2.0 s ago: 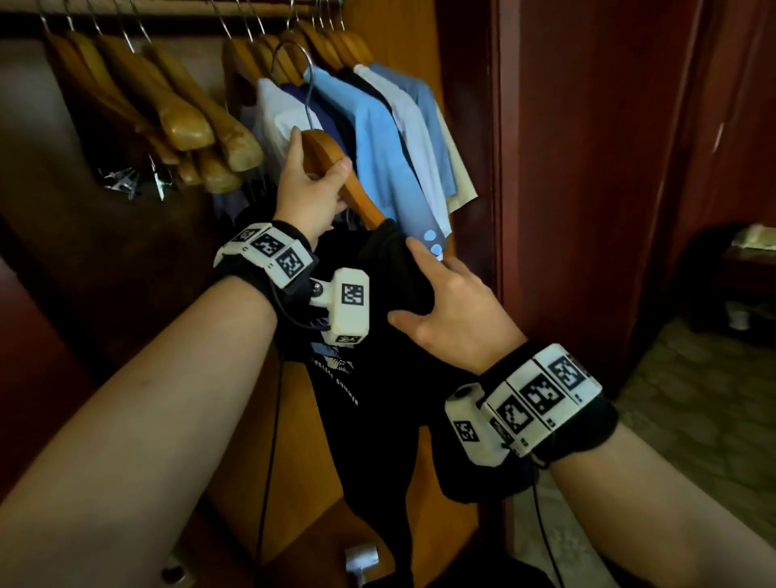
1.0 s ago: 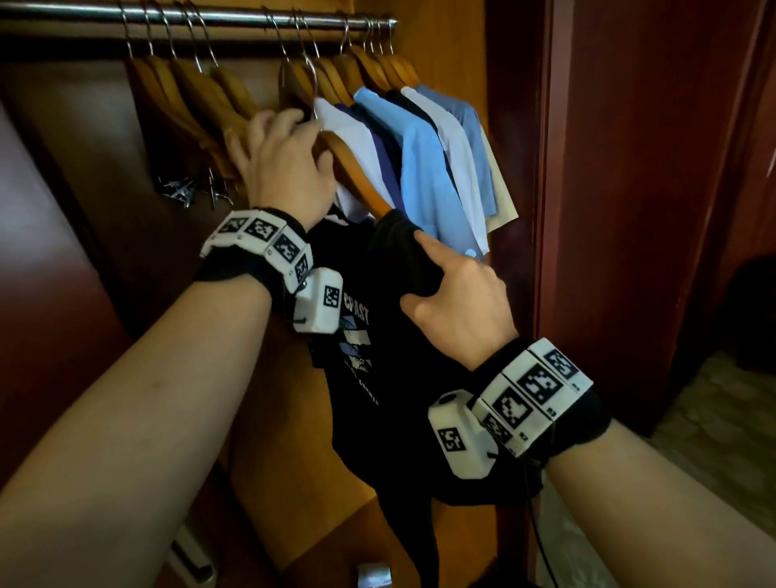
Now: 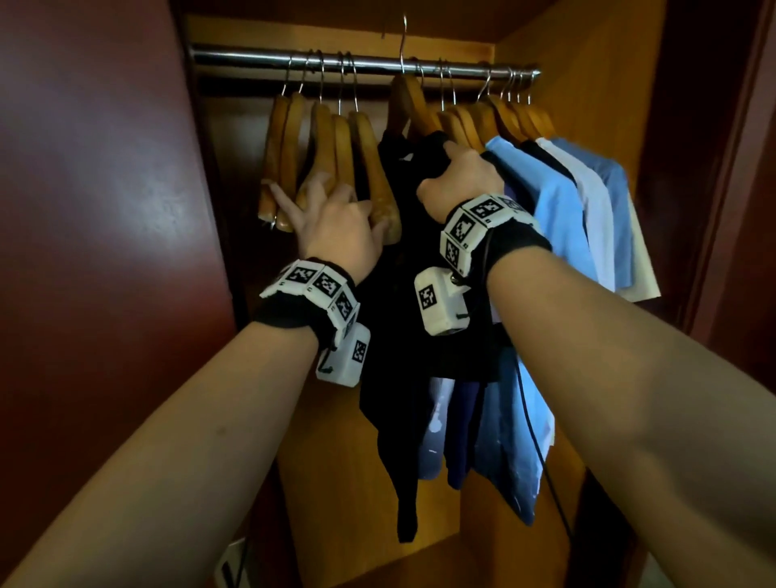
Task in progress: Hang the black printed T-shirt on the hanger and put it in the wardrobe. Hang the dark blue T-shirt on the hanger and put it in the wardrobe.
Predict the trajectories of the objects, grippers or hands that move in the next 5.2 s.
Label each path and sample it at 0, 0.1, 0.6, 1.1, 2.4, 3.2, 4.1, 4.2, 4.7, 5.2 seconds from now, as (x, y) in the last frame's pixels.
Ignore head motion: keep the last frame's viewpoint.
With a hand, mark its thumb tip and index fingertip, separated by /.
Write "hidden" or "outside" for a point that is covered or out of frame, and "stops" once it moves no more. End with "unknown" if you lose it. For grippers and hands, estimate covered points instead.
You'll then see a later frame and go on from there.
black printed T-shirt: (406, 309) (402, 305) (399, 308) (409, 300) (438, 309) (438, 309) (438, 309) (438, 309) (438, 309) hidden
wooden hanger: (410, 103) (412, 97) (406, 108) (406, 113) (413, 131) (413, 131) hidden hidden hidden hidden
wooden hanger: (372, 164) (372, 163) (362, 163) (365, 152) (404, 143) (397, 145) (516, 255) (574, 287) hidden hidden
bunch of empty wooden hangers: (313, 152) (310, 152) (301, 150) (299, 149) (328, 149) (318, 155) (362, 201) (362, 201) hidden hidden
left hand: (385, 219)/(370, 218) (385, 220)/(370, 217) (372, 218)/(343, 216) (377, 221)/(347, 219) (380, 225)/(372, 217) (360, 229)/(365, 214) (516, 288)/(453, 239) (560, 318)/(471, 257) outside unknown
right hand: (429, 178)/(435, 151) (423, 172)/(430, 151) (409, 166)/(417, 157) (430, 172)/(447, 151) (378, 198)/(381, 183) (375, 199)/(389, 166) (540, 401)/(580, 328) (592, 443)/(621, 371) outside unknown

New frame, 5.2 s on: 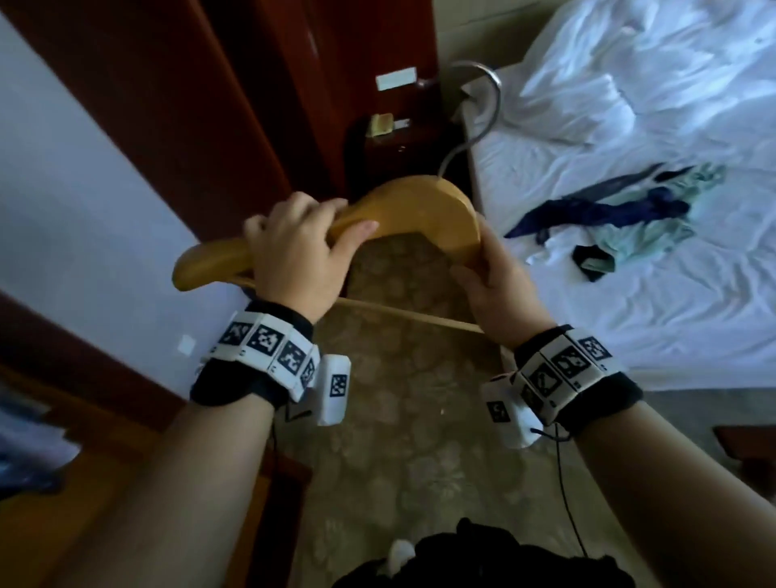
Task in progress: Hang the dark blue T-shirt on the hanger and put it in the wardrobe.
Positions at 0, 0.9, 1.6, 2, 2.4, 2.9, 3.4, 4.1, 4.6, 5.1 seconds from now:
wooden hanger: (412, 209) (699, 101) outside (769, 24) outside (739, 80) (667, 142) (645, 181) (648, 180) (662, 171)
dark blue T-shirt: (600, 213) (600, 213) (600, 213) (600, 213) (600, 213) (600, 213) (600, 213) (600, 213) (581, 216) (591, 214)
left hand: (367, 221)/(343, 210) (679, 96)/(677, 72) (768, 30)/(752, 14) (755, 28)/outside (769, 38)/(754, 14) (731, 82)/(704, 74) (615, 182)/(592, 189) (606, 210)/(581, 218) (608, 211)/(593, 220) (628, 213)/(601, 221)
right hand: (454, 268)/(460, 213) (723, 127)/(750, 92) outside outside outside (762, 76)/(743, 65) (672, 147)/(666, 148) (650, 184)/(645, 183) (651, 184)/(643, 182) (666, 173)/(657, 174)

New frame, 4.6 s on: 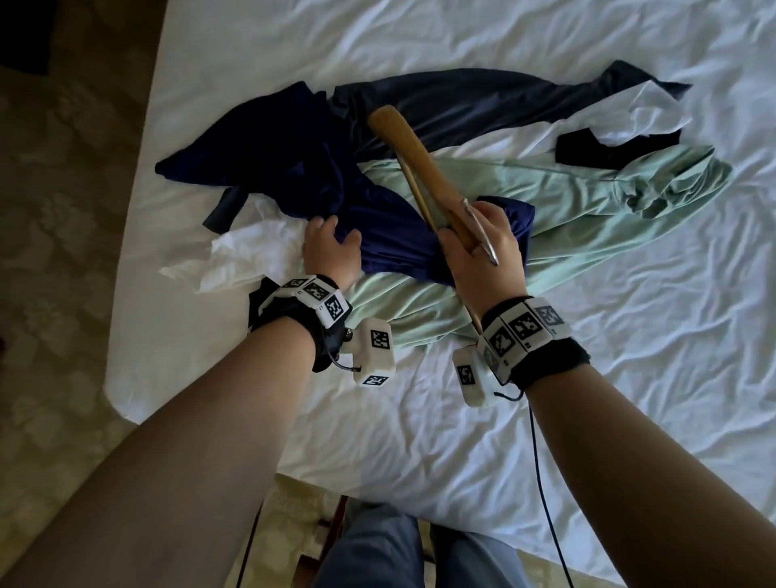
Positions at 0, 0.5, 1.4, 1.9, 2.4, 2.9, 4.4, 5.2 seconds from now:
wooden hanger: (455, 209) (486, 215) (630, 355) (583, 329) (535, 316) (525, 316) hidden hidden
dark blue T-shirt: (327, 188) (327, 210) (390, 335) (358, 328) (350, 277) (353, 278) hidden hidden
left hand: (354, 228)/(333, 218) (356, 279)/(331, 240) (400, 381)/(388, 355) (286, 402)/(255, 371) (365, 396)/(348, 367) (348, 388)/(349, 374) unknown
right hand: (445, 231)/(448, 203) (476, 239)/(478, 209) (612, 377)/(618, 336) (570, 353)/(571, 316) (522, 333)/(525, 312) (516, 333)/(518, 319) unknown

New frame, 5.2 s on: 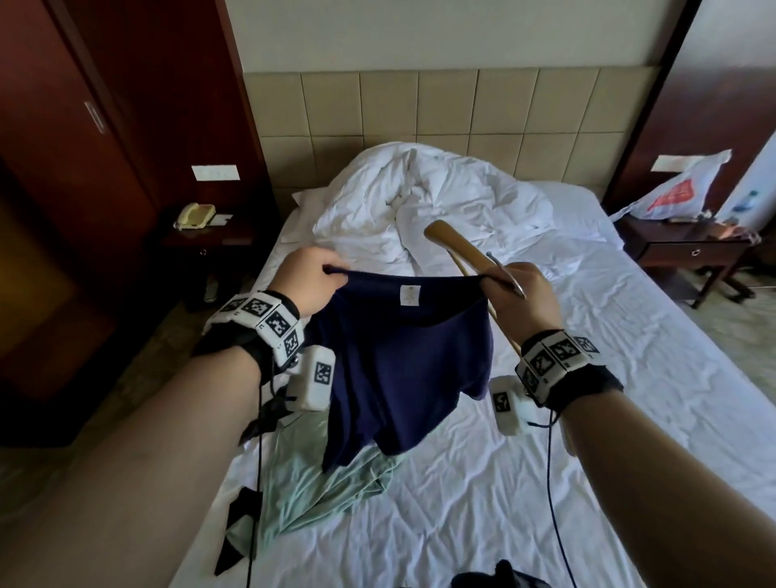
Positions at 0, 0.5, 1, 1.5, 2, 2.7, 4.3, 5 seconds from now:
wooden hanger: (485, 267) (546, 216) (518, 239) (522, 265) (540, 209) (557, 158) (456, 252) (500, 299)
dark blue T-shirt: (400, 358) (470, 353) (429, 312) (449, 318) (441, 350) (425, 307) (409, 323) (472, 371)
left hand: (344, 274)/(350, 267) (392, 271)/(392, 279) (399, 175)/(399, 189) (393, 200)/(395, 212) (424, 210)/(432, 213) (400, 156)/(421, 162) (307, 194)/(294, 198) (421, 260)/(428, 252)
right hand: (485, 278)/(475, 276) (543, 225)/(534, 233) (520, 252)/(510, 251) (512, 273)/(505, 266) (539, 215)/(529, 202) (579, 150)/(582, 111) (457, 273)/(447, 246) (504, 315)/(495, 282)

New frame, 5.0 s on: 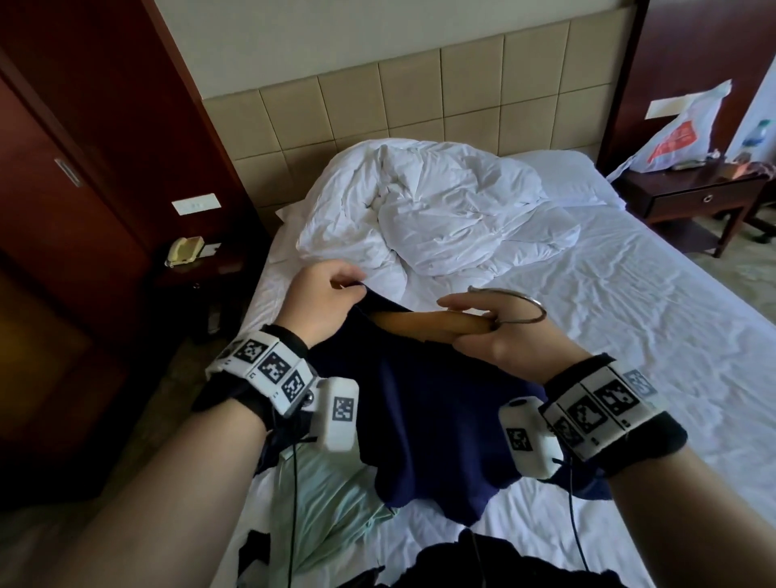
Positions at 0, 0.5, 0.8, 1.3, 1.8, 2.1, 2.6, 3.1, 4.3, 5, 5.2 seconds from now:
wooden hanger: (449, 325) (455, 325) (437, 294) (402, 255) (403, 249) (403, 245) (403, 238) (425, 225) (439, 170) (424, 175) (415, 175)
dark blue T-shirt: (430, 412) (452, 429) (440, 417) (424, 384) (410, 380) (409, 375) (407, 391) (422, 392) (424, 357) (420, 365) (415, 362)
left hand: (362, 288)/(368, 278) (442, 348)/(444, 327) (424, 317)/(409, 310) (379, 289)/(365, 300) (380, 282)/(364, 287) (378, 278)/(356, 245) (384, 266)/(356, 221) (334, 275)/(340, 243) (296, 254)/(297, 265) (337, 248)/(320, 215) (356, 243)/(336, 203)
right hand: (457, 342)/(439, 307) (446, 338)/(442, 312) (452, 299)/(462, 264) (483, 274)/(490, 254) (494, 246)/(486, 250) (492, 245)/(485, 249) (417, 246)/(426, 199) (440, 233)/(451, 184) (453, 177)/(467, 122) (436, 184)/(448, 127) (429, 182)/(441, 126)

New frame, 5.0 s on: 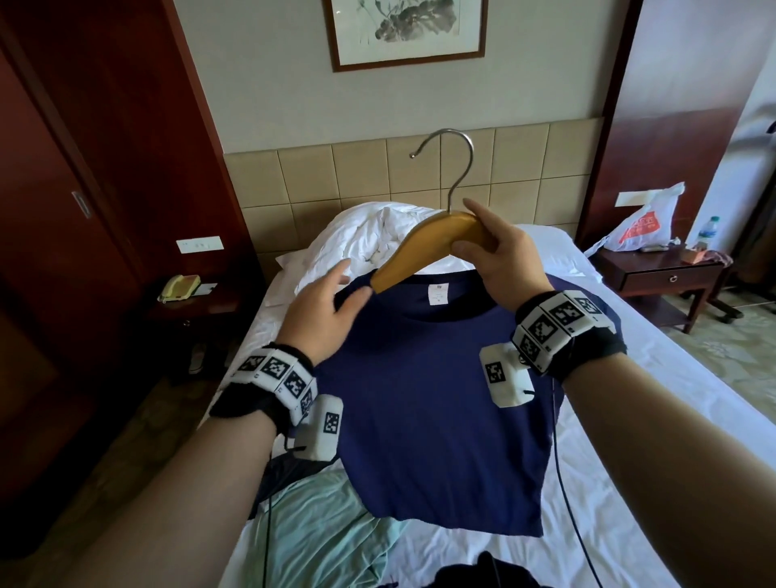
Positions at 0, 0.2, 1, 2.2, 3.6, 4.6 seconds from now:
wooden hanger: (443, 235) (436, 235) (371, 237) (376, 249) (423, 239) (400, 326)
dark blue T-shirt: (430, 400) (426, 397) (386, 404) (384, 408) (427, 413) (416, 462)
left hand: (364, 289)/(349, 261) (381, 286)/(365, 251) (354, 250)/(342, 203) (359, 261)/(351, 213) (361, 285)/(347, 253) (376, 344)/(363, 303)
right hand: (453, 244)/(464, 200) (447, 241)/(459, 199) (519, 303)/(518, 273) (498, 282)/(493, 287) (441, 256)/(454, 214) (423, 346)/(428, 291)

